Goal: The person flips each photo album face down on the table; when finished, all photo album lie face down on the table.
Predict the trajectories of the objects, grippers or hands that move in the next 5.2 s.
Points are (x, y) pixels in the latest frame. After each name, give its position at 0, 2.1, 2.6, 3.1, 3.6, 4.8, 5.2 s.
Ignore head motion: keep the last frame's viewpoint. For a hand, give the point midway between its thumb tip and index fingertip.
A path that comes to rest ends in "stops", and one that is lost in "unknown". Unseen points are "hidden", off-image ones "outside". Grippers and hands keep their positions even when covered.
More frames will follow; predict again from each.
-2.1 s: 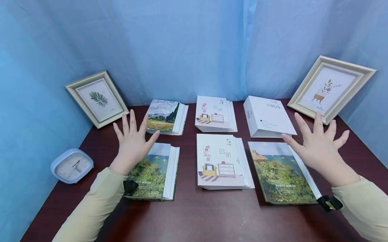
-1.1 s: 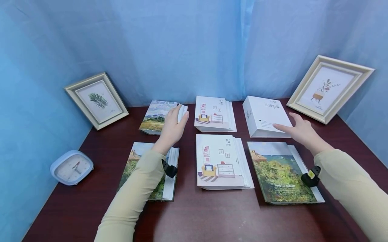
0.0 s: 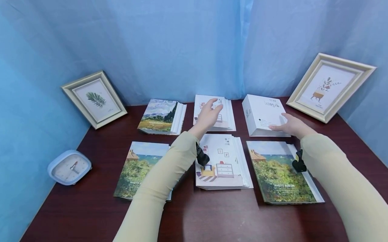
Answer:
plain white photo album: (266, 116) (261, 114) (262, 112) (259, 114) (253, 112) (255, 109) (261, 108)
left hand: (222, 102) (249, 118) (248, 114) (247, 112) (245, 108) (255, 103) (261, 105)

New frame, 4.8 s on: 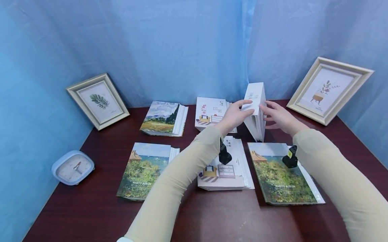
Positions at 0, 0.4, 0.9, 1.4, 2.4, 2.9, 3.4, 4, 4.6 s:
plain white photo album: (256, 111) (261, 110) (266, 109) (268, 109) (267, 110) (263, 110) stops
left hand: (256, 105) (262, 107) (265, 111) (266, 112) (269, 118) (265, 122) (260, 127) (263, 130) (261, 126)
right hand: (264, 103) (268, 100) (274, 99) (277, 99) (278, 107) (283, 113) (284, 114) (285, 115) (287, 112)

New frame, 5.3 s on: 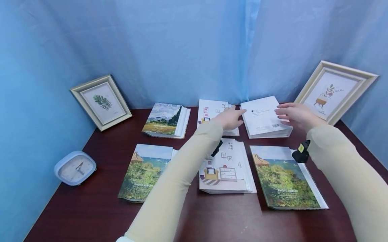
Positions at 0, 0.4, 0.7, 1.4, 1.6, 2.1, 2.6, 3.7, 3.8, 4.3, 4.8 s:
left hand: (247, 115) (232, 110) (221, 109) (210, 113) (209, 115) (208, 119) (210, 120) (209, 115) (209, 114) (207, 108) (204, 105)
right hand: (277, 108) (264, 104) (254, 103) (236, 111) (232, 114) (230, 119) (231, 121) (228, 121) (227, 121) (221, 120) (216, 119)

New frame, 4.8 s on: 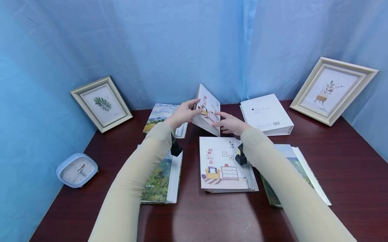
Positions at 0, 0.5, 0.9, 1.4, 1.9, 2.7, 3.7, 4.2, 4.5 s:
photo album with cartoon room cover: (207, 110) (205, 109) (209, 108) (212, 107) (218, 108) (220, 113) (217, 115) stops
left hand: (205, 104) (206, 103) (213, 103) (214, 103) (216, 108) (220, 117) (215, 127) stops
right hand: (217, 118) (214, 118) (217, 115) (222, 101) (226, 102) (231, 112) (233, 120) (236, 121) (236, 118)

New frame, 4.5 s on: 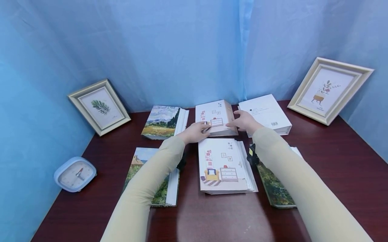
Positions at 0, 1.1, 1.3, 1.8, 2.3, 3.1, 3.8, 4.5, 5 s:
photo album with wheat field cover: (165, 122) (165, 122) (165, 122) (165, 122) (165, 122) (163, 122) (164, 121) (171, 116) (177, 114)
left hand: (214, 129) (185, 119) (176, 119) (161, 120) (157, 124) (159, 125) (157, 120) (166, 111) (175, 107)
right hand: (234, 119) (219, 116) (213, 118) (194, 123) (185, 127) (182, 129) (182, 130) (180, 129) (188, 120)

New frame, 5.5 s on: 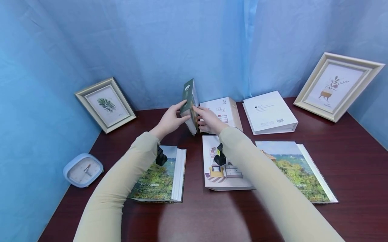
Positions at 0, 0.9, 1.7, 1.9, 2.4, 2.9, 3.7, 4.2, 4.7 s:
photo album with wheat field cover: (190, 107) (193, 106) (178, 113) (175, 115) (173, 118) stops
left hand: (191, 108) (193, 108) (184, 121) (183, 124) (184, 127) (186, 129) (173, 127) (161, 137) (150, 153)
right hand: (198, 106) (199, 100) (193, 117) (193, 122) (193, 125) (194, 122) (191, 126) (183, 142) (178, 159)

